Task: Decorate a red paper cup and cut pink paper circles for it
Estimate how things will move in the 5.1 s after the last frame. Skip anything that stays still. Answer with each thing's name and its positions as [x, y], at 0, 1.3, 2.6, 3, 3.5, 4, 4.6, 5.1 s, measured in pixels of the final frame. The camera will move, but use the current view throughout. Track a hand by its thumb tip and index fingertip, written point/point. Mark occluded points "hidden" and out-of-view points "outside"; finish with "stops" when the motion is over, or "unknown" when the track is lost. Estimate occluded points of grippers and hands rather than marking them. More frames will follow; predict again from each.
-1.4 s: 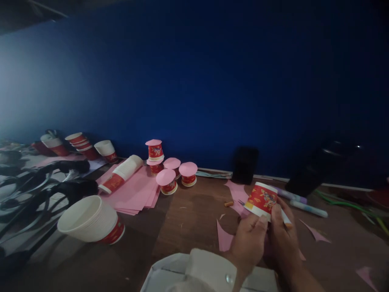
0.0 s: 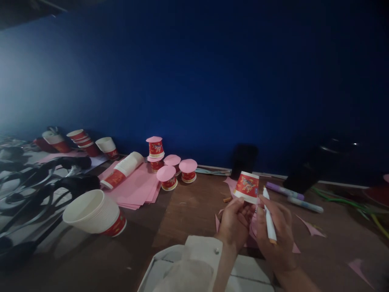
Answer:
left hand: [244, 197]/[244, 197] [255, 199]/[256, 203] stops
right hand: [257, 209]/[257, 197] [254, 210]/[250, 203] stops

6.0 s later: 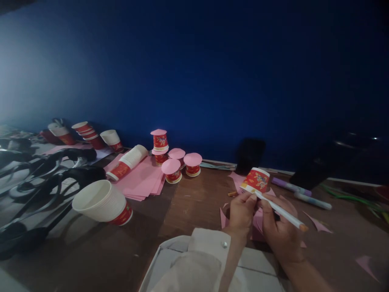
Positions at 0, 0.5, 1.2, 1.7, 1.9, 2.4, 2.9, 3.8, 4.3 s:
left hand: [262, 193]/[262, 197] [260, 192]/[260, 196] [259, 191]/[260, 193] [259, 191]/[259, 195] [258, 191]/[258, 194] [256, 190]/[256, 194] [258, 191]/[258, 193] [255, 190]/[255, 192] [253, 189]/[253, 191]

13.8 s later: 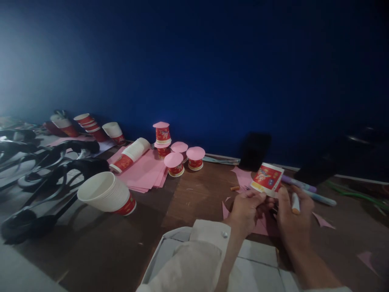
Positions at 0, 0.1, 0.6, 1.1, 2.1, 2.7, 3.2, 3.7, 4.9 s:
red patterned paper cup: [267, 179] [261, 177] [256, 175] stops
white marker with orange end: [295, 202] [298, 205] [287, 207] [286, 209] [285, 209] [287, 209] [287, 209] [289, 209] [290, 210]
left hand: [269, 190]/[267, 195] [265, 187]/[261, 190] [263, 184]/[259, 192] [263, 186]/[259, 194] [264, 186]/[262, 193] [263, 186]/[260, 193] [265, 186]/[260, 194] [259, 185]/[257, 190] [260, 185]/[257, 190]
right hand: [280, 190]/[289, 185] [283, 193]/[295, 184] [273, 198]/[268, 193] [269, 198]/[265, 194] [268, 197]/[265, 193] [269, 198]/[266, 195] stops

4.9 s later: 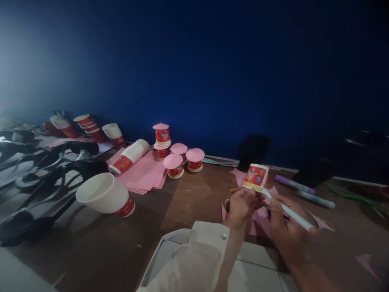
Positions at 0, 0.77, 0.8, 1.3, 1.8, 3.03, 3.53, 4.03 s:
red patterned paper cup: [257, 178] [256, 177] [256, 177] [256, 179] [256, 178] [258, 179] [261, 177] [272, 183]
white marker with orange end: [289, 212] [288, 210] [288, 210] [289, 211] [293, 213] [290, 212] [296, 204] hidden
left hand: [259, 186]/[256, 191] [259, 185]/[256, 191] [259, 185]/[256, 191] [257, 186]/[256, 190] [255, 186]/[254, 191] [257, 185]/[255, 191] [266, 187]/[265, 193] [277, 202]/[282, 208]
right hand: [271, 199]/[267, 196] [270, 198]/[267, 197] [271, 198]/[268, 197] [272, 199]/[268, 198] [274, 199]/[271, 194] [270, 200]/[266, 198] [285, 191]/[287, 186] unknown

